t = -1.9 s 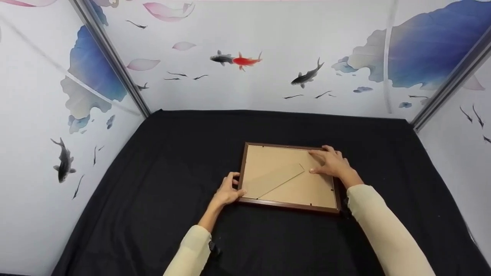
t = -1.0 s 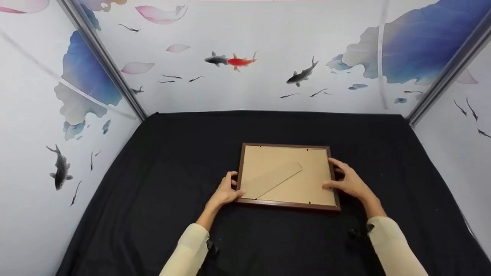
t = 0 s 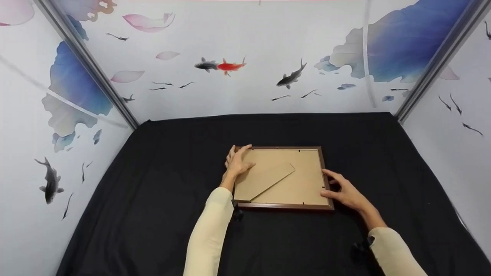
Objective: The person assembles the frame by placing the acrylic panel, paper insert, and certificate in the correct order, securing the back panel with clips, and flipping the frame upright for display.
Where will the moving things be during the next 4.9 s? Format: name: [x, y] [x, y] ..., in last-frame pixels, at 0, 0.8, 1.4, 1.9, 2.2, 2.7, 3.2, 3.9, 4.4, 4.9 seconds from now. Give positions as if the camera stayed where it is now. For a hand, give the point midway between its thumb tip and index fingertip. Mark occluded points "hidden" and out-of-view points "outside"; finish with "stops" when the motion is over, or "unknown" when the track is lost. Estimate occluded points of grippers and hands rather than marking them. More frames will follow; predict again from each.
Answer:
left hand: [256, 155] [257, 156] [257, 157] [254, 157] [243, 162] [241, 172] [242, 172] [242, 173] [237, 179] [242, 189]

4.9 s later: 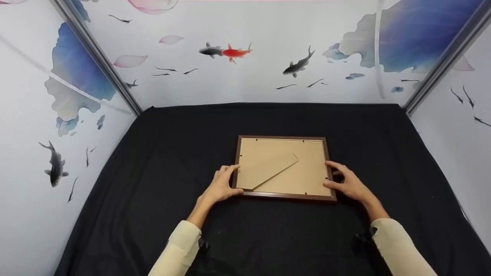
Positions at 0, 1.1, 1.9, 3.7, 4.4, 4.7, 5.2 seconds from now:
left hand: [245, 178] [269, 141] [254, 185] unknown
right hand: [327, 173] [273, 151] [277, 148] [305, 155] [331, 179] [332, 178] [335, 176]

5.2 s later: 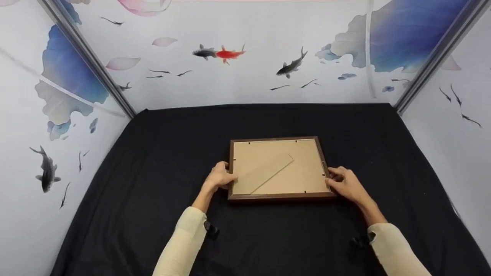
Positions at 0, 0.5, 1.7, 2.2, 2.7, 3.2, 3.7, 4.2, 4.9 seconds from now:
brown wooden picture frame with fold-out stand: [278, 168] [281, 163] [284, 163] [284, 164] [286, 166] [286, 165] [284, 166] [270, 135] [254, 123]
left hand: [237, 171] [240, 164] [241, 165] [245, 167] [245, 165] [245, 161] [242, 157] [232, 127] [234, 123]

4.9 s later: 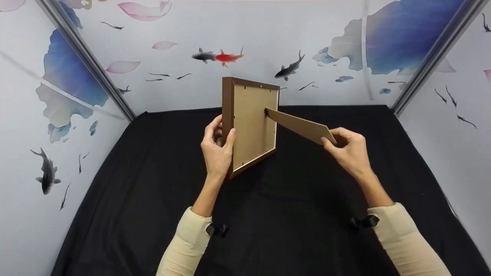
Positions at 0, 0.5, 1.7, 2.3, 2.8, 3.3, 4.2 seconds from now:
brown wooden picture frame with fold-out stand: [252, 125] [251, 109] [269, 123] [285, 138] [285, 143] [282, 140] [282, 131]
left hand: [233, 124] [252, 123] [223, 136] [230, 146] [224, 144] [230, 147] [236, 141]
right hand: [326, 140] [319, 143] [315, 76] [345, 91] [349, 131] [341, 151] [333, 142]

